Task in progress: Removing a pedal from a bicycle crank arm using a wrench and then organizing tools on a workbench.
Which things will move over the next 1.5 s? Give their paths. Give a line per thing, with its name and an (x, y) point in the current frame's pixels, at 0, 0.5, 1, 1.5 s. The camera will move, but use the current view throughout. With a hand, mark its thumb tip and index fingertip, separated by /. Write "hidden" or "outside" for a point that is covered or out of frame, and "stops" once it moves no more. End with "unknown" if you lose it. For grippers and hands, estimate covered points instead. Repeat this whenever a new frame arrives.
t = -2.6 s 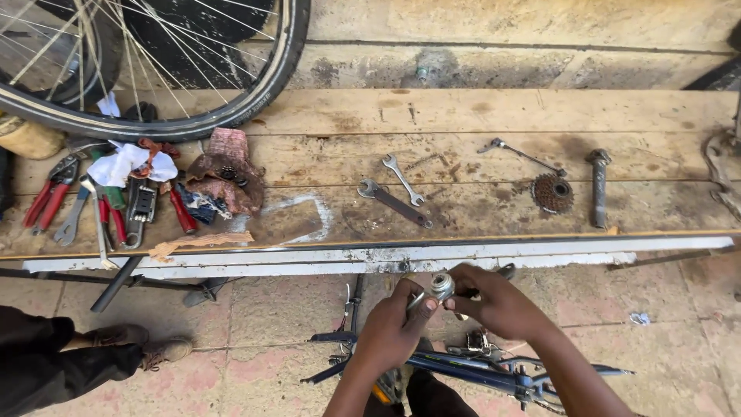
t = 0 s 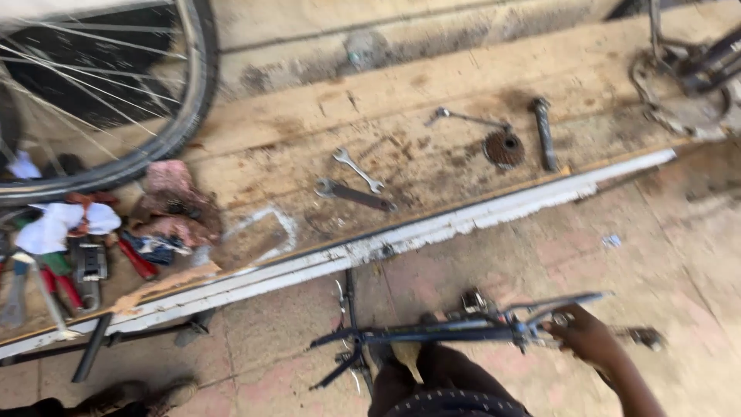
black crank arm with metal fitting: (582, 345) (448, 186) (419, 160) (419, 160)
right hand: (545, 328)/(553, 316) (433, 186)/(419, 174) (505, 241)/(507, 231) (533, 370)/(530, 376)

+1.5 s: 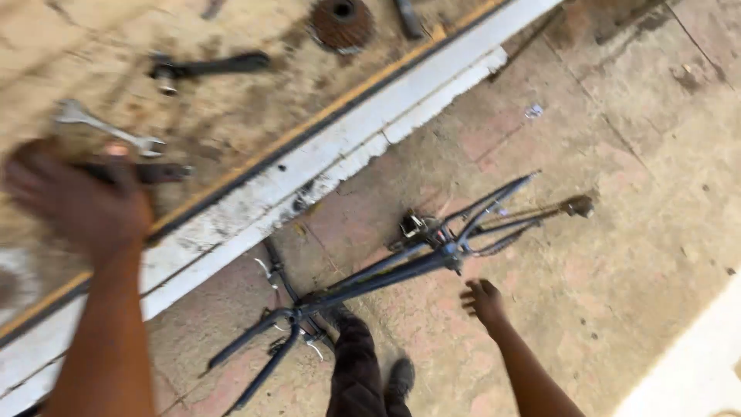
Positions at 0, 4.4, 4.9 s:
left hand: (100, 144)/(44, 140) outside outside

